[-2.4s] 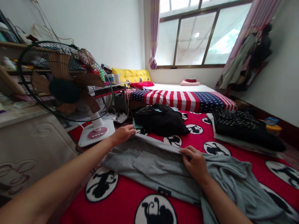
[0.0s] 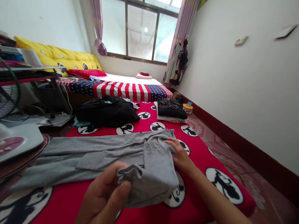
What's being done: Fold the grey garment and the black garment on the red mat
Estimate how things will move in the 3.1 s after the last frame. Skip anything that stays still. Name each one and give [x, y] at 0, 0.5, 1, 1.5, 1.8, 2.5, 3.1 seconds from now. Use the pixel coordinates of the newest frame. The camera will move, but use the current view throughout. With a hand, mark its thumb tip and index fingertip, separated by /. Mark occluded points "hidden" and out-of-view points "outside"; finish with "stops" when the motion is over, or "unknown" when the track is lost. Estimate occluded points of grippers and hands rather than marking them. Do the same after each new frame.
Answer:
grey long-sleeved shirt with black lettering: [119, 156] [121, 156] [125, 154] [122, 154] [120, 152] [120, 154] [122, 154]
right hand: [170, 153]/[164, 143] [167, 149]/[163, 147] [171, 147]/[169, 145] [160, 135]/[159, 135] [162, 129]/[162, 130] [138, 150]/[139, 138] [176, 135]/[172, 136]

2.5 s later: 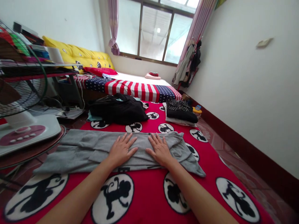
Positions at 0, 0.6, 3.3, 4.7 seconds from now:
grey long-sleeved shirt with black lettering: [128, 151] [129, 152] [141, 149] [167, 149]
right hand: [146, 150]/[147, 138] [185, 139]/[180, 139] [116, 169]/[111, 158] [188, 149]/[192, 147]

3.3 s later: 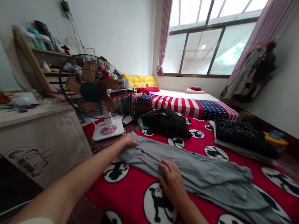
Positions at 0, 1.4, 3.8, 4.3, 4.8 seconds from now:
grey long-sleeved shirt with black lettering: [185, 168] [217, 181] hidden [241, 130] [241, 130]
left hand: [140, 144]/[135, 138] [195, 170]/[192, 156] [194, 164]/[197, 165] [195, 165]/[197, 166] [196, 169]/[195, 165]
right hand: [161, 177]/[158, 165] [261, 195]/[271, 195] unknown

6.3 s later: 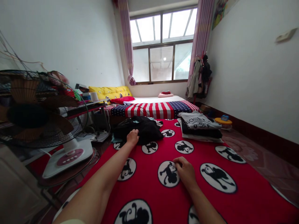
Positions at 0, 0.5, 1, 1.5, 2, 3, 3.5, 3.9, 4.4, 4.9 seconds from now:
black long-sleeved garment: [139, 130] [147, 130] [152, 156] [150, 156] [153, 157] [160, 174] [153, 164] [155, 167] [155, 167] [150, 181]
left hand: [139, 137]/[139, 134] [160, 146]/[161, 141] [146, 156]/[146, 148] [145, 162]/[146, 155] [144, 163]/[146, 160] [143, 176]/[147, 159] [137, 123]/[141, 117] [149, 165]/[149, 153] [141, 162]/[145, 160] [136, 193]/[123, 199]
right hand: [177, 162]/[173, 162] [180, 155]/[178, 154] [182, 153]/[182, 151] [174, 145]/[173, 142] [175, 163]/[175, 159] [216, 206]/[208, 199] [215, 199]/[206, 192] [215, 197]/[206, 191] [213, 195]/[206, 189] [212, 192]/[206, 190]

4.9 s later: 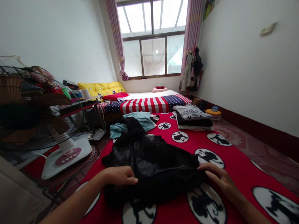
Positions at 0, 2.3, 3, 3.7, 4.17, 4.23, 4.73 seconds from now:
black long-sleeved garment: [152, 168] [160, 170] [161, 169] [164, 182] [158, 184] [158, 183] [154, 121]
right hand: [205, 170]/[200, 169] [205, 151]/[210, 147] [197, 147]/[196, 140] [237, 182]/[221, 166] [212, 195]/[194, 158] [210, 195]/[191, 161] [200, 122]/[188, 111]

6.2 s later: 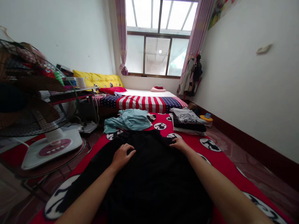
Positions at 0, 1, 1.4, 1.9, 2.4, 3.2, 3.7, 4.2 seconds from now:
black long-sleeved garment: [152, 177] [145, 188] [147, 193] [147, 192] [148, 196] [155, 197] [155, 178] [152, 177]
left hand: [135, 150]/[134, 150] [122, 146]/[129, 143] [101, 203]/[115, 198] [108, 202]/[126, 182] [107, 204]/[129, 185] [115, 163]/[119, 165] [147, 159]/[147, 148] [146, 159]/[145, 149]

